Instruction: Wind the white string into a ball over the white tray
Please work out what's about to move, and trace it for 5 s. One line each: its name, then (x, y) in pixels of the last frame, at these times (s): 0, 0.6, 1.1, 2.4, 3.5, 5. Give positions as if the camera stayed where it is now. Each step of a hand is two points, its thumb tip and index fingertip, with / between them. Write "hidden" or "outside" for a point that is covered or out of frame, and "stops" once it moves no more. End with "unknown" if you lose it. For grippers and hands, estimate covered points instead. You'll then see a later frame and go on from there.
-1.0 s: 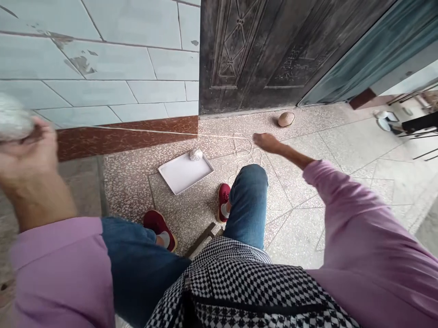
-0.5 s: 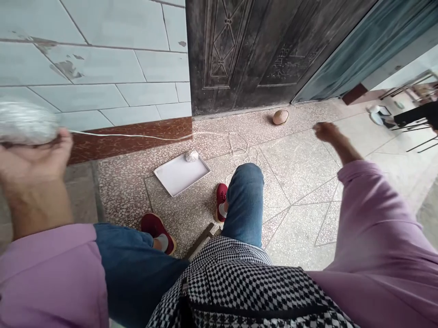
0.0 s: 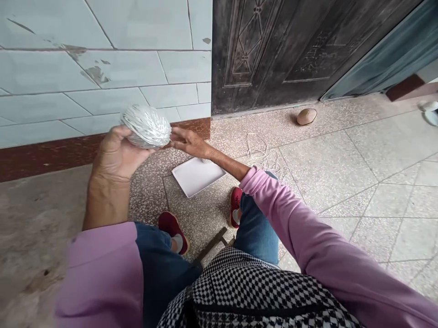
large ball of white string: (146, 127) (187, 151) (174, 134) (170, 124) hidden (167, 134)
left hand: (138, 127)/(131, 116) (189, 153)/(184, 141) (171, 134)/(165, 128) (175, 132)/(152, 112) unknown
right hand: (163, 143)/(162, 141) (186, 116)/(196, 132) (183, 148)/(192, 156) (164, 134)/(178, 139) (182, 120)/(190, 135) unknown

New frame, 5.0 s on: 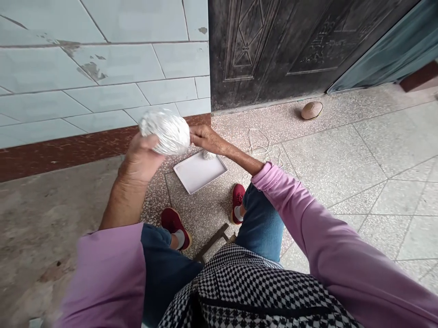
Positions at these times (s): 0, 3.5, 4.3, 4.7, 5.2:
large ball of white string: (165, 131) (86, 137) (144, 123) (151, 129) (161, 137)
left hand: (165, 139)/(166, 121) (90, 130)/(91, 122) (150, 119)/(134, 115) unknown

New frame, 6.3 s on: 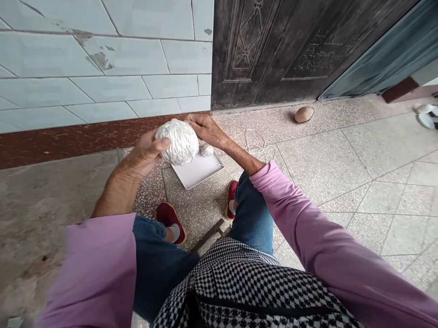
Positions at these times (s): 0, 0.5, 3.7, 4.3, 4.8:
large ball of white string: (177, 142) (151, 120) hidden (104, 108) (117, 111)
left hand: (172, 141)/(180, 131) (157, 121)/(145, 115) unknown
right hand: (170, 117)/(189, 132) (161, 148)/(176, 158) unknown

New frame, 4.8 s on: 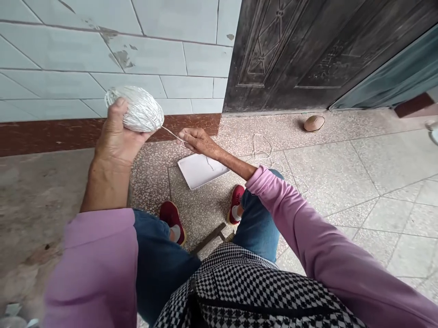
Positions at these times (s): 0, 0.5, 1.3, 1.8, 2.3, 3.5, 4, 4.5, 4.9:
large ball of white string: (136, 108) (163, 122) (196, 143) (172, 117) (182, 137) hidden hidden (119, 111) (137, 111)
left hand: (133, 99)/(136, 100) (177, 122)/(156, 112) (196, 129)/(199, 138) (171, 119)/(173, 110) (186, 138)/(180, 127) unknown
right hand: (164, 128)/(179, 144) (165, 142)/(181, 150) (194, 99)/(207, 115) (177, 117)/(191, 136) (178, 105)/(195, 127) (287, 121)/(288, 131) outside unknown

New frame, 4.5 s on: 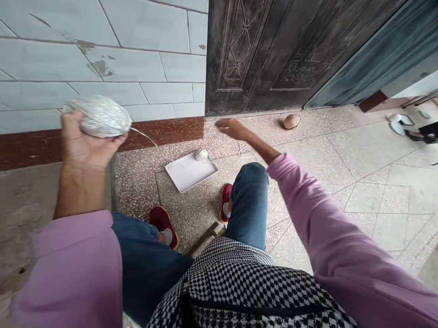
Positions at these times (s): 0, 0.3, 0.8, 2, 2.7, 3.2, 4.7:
large ball of white string: (99, 117) (119, 117) (171, 143) (165, 143) (139, 121) hidden hidden
left hand: (91, 104)/(115, 114) (115, 111)/(116, 115) (174, 136)/(172, 137) (174, 141)/(162, 134) (147, 121)/(143, 113) unknown

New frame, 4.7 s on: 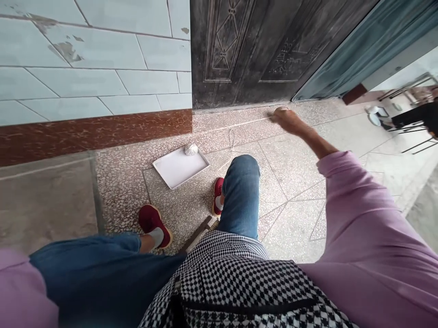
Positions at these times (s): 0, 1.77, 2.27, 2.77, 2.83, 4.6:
large ball of white string: hidden hidden hidden (89, 111) (101, 112) (137, 131)
right hand: (274, 114)/(272, 124) (152, 133)/(166, 141) unknown

